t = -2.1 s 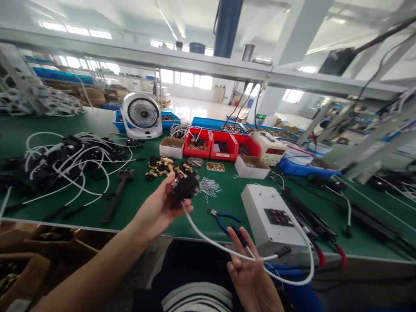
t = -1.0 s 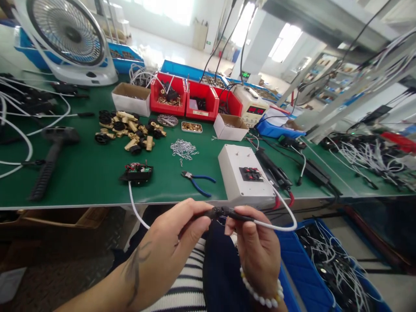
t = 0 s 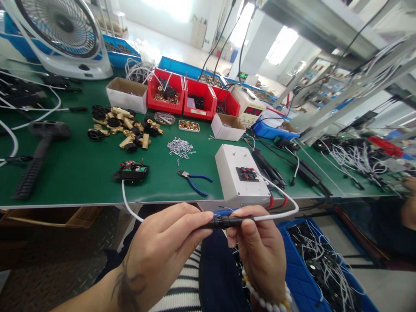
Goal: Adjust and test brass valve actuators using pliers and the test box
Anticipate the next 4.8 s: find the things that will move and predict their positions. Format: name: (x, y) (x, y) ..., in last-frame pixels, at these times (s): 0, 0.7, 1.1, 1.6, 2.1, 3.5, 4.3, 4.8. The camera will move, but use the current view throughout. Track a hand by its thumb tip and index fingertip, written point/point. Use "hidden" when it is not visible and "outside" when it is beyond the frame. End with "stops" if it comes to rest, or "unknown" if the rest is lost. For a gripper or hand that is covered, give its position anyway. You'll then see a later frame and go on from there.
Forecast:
black actuator with white cable: (133, 172) (138, 171) (154, 202) (148, 223) (163, 209) (149, 177) (161, 178) (147, 173)
brass valve with black collar: hidden hidden hidden hidden hidden (166, 213) (184, 221) (177, 228)
left hand: (207, 226)/(214, 219) (150, 178)/(140, 162) (180, 219)/(168, 173) (188, 247)/(172, 183) (177, 233)/(177, 181) (158, 220)/(168, 194) (169, 181)/(165, 165) (124, 161)/(148, 153)
right hand: (247, 221)/(236, 216) (245, 179)/(241, 181) (236, 151)/(233, 152) (242, 145)/(242, 145) (178, 237)/(188, 184) (177, 215)/(160, 208) (179, 246)/(185, 204) (173, 251)/(180, 209)

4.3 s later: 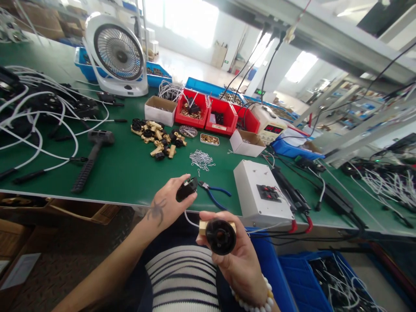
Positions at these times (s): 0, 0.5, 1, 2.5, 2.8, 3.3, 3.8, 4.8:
black actuator with white cable: (187, 188) (182, 183) (180, 188) (190, 206) (191, 196) (204, 186) (219, 201) (186, 183)
brass valve with black collar: (218, 234) (214, 240) (211, 238) (202, 241) (201, 226) (210, 217) (226, 238) (192, 194)
left hand: (193, 192)/(189, 176) (165, 171)/(182, 165) (163, 175)/(184, 169) (184, 206)/(189, 171) (193, 203)/(193, 168) (209, 227)/(196, 175) (225, 252)/(215, 191) (191, 198)/(182, 179)
right hand: (215, 257)/(218, 218) (210, 261)/(217, 222) (208, 256)/(211, 221) (212, 241)/(196, 218) (204, 229)/(199, 208) (223, 216)/(213, 201) (254, 193)/(228, 185) (202, 166)/(205, 164)

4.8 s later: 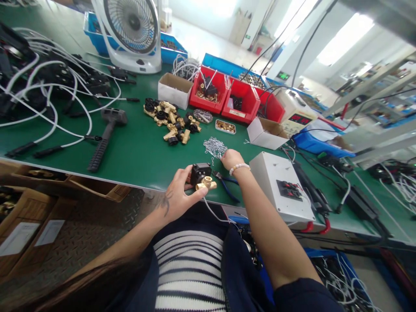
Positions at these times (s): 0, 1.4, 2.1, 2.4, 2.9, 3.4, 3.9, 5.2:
black actuator with white cable: (201, 172) (221, 190) (212, 184) (208, 178) (207, 178) (206, 179) (208, 178) (207, 186)
brass valve with black collar: (206, 184) (226, 222) (217, 202) (212, 191) (209, 192) (208, 194) (209, 193) (211, 201)
blue-handled pliers: (226, 184) (226, 184) (226, 184) (226, 184) (248, 176) (237, 185) (328, 165) (228, 186)
small metal cotter pin: hidden (224, 200) (214, 188) (211, 185) (208, 181) (207, 182) (209, 181) hidden
left hand: (205, 189)/(196, 167) (225, 228)/(221, 176) (217, 208)/(216, 174) (211, 197)/(209, 168) (210, 198)/(209, 168) (209, 198)/(209, 169) (209, 198)/(209, 169) (212, 205)/(214, 175)
right hand: (216, 155)/(219, 154) (234, 194)/(233, 194) (230, 184)/(238, 160) (222, 189)/(225, 182) (244, 181)/(243, 173) (239, 189)/(236, 183) (278, 170)/(281, 163) (220, 187)/(219, 180)

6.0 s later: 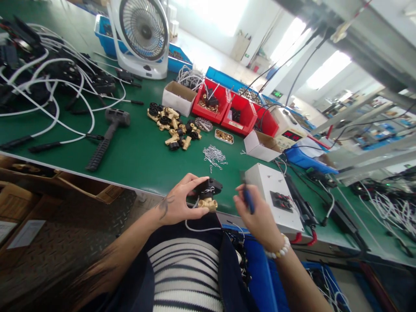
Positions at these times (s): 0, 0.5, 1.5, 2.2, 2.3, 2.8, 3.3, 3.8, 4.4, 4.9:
blue-handled pliers: (247, 194) (241, 196) (229, 200) (229, 200) (246, 194) (297, 193) (229, 204) (245, 197) (204, 209) (276, 193)
left hand: (206, 209)/(212, 179) (205, 208)/(212, 179) (204, 208)/(210, 178) (205, 209)/(211, 180) (205, 209)/(211, 180) (209, 211)/(213, 180) (209, 211)/(213, 181) (211, 211)/(209, 186) (211, 215)/(211, 201) (212, 211)/(209, 197)
right hand: (241, 196)/(242, 188) (242, 199)/(239, 193) (242, 197)/(241, 194) (243, 198)/(243, 195) (247, 196)/(246, 191) (263, 191)/(258, 188) (242, 205)/(237, 204) (231, 198)/(232, 196) (219, 198)/(210, 198) (252, 193)/(254, 190)

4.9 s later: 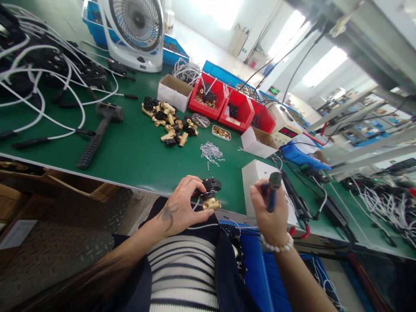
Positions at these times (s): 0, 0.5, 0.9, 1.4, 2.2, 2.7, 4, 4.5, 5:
blue-handled pliers: (272, 189) (229, 202) (232, 200) (282, 197) (229, 199) (232, 198) (258, 197) (227, 202) (225, 208)
right hand: (248, 190)/(250, 186) (242, 204)/(237, 201) (242, 201)/(239, 199) (256, 192)/(253, 189) (244, 196)/(240, 195) (244, 198)/(238, 196) (251, 195)/(246, 191) (235, 200)/(230, 199) (213, 210)/(206, 193)

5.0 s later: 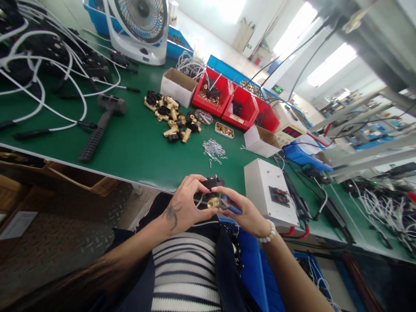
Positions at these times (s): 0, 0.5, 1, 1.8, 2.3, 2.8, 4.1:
blue-handled pliers: (229, 206) (233, 200) (261, 200) (263, 197) (235, 199) (258, 195) (247, 203)
right hand: (216, 208)/(209, 190) (245, 201)/(239, 195) (252, 197)/(248, 193) (252, 196)/(248, 192) (248, 201)/(240, 198) (253, 196)/(246, 191) (229, 203)/(225, 188)

